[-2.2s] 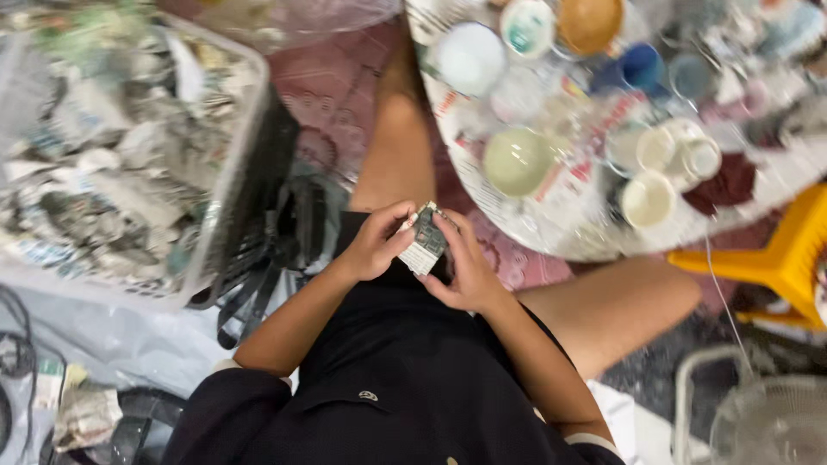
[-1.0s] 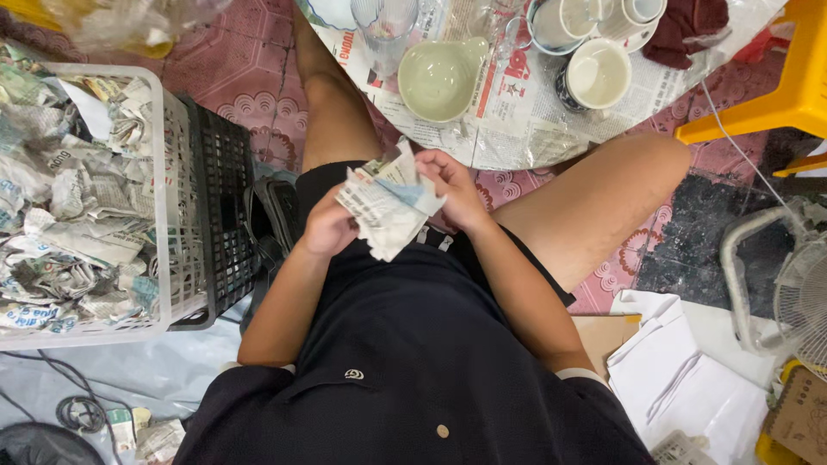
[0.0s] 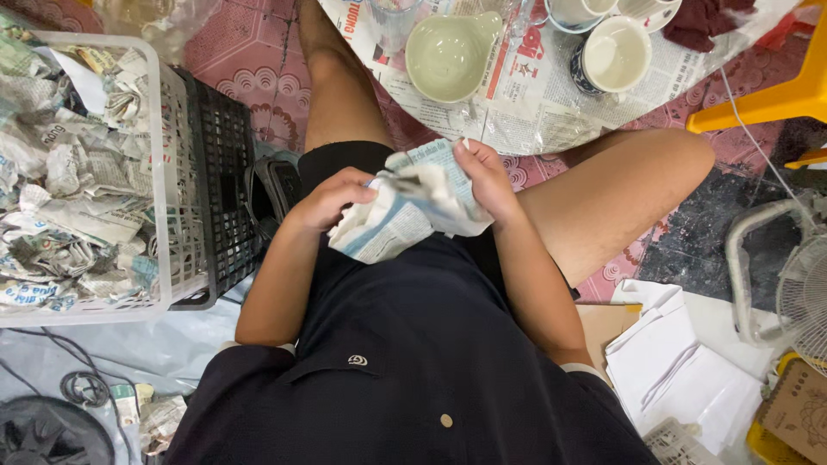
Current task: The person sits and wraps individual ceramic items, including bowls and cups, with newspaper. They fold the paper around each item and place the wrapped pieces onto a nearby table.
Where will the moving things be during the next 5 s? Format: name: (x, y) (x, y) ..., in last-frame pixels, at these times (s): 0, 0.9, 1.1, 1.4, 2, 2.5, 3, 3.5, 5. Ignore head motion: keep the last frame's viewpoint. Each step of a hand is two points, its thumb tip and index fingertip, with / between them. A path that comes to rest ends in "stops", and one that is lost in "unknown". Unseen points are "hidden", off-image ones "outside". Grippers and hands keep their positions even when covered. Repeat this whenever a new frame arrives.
newspaper sheet with blue panel: (411, 200) (389, 97) (346, 98) (377, 137) (411, 160) (422, 169) (436, 160) (399, 141) (337, 205)
left hand: (368, 194)/(387, 197) (310, 141)/(328, 158) (271, 163)/(278, 147) (352, 185)/(370, 166) (344, 151)/(304, 113) (368, 208)/(381, 167) (391, 191)/(384, 146) (328, 162)/(264, 86) (273, 136)/(261, 134)
right hand: (459, 146)/(444, 158) (489, 149)/(474, 138) (448, 149)/(435, 152) (419, 209)/(433, 148) (461, 148)/(451, 145) (464, 152)/(453, 140) (482, 140)/(474, 119) (486, 144)/(484, 125) (422, 172)/(422, 162)

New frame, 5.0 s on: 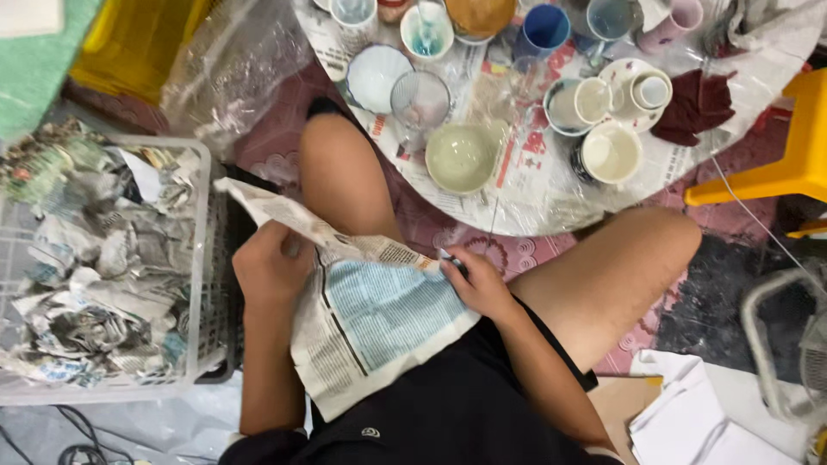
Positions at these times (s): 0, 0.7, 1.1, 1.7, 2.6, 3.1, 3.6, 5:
newspaper sheet with blue panel: (362, 300) (348, 262) (368, 260) (372, 268) (296, 220) (310, 219) (336, 210) (348, 270)
pale green spouted ceramic bowl: (463, 156) (463, 156) (463, 156) (476, 168) (323, 299) (348, 259) (341, 256) (354, 273)
left hand: (308, 238)/(297, 238) (358, 270)/(341, 221) (381, 280)/(367, 219) (378, 270)/(370, 229) (375, 275)/(362, 237) (211, 246)/(181, 213) (269, 284)/(265, 279) (349, 305)/(350, 277)
right hand: (442, 266)/(443, 257) (439, 262)/(438, 256) (472, 210)/(467, 189) (466, 215)/(471, 206) (370, 300)/(376, 296) (384, 266)/(389, 263) (372, 266)/(380, 264) (382, 248)/(361, 239)

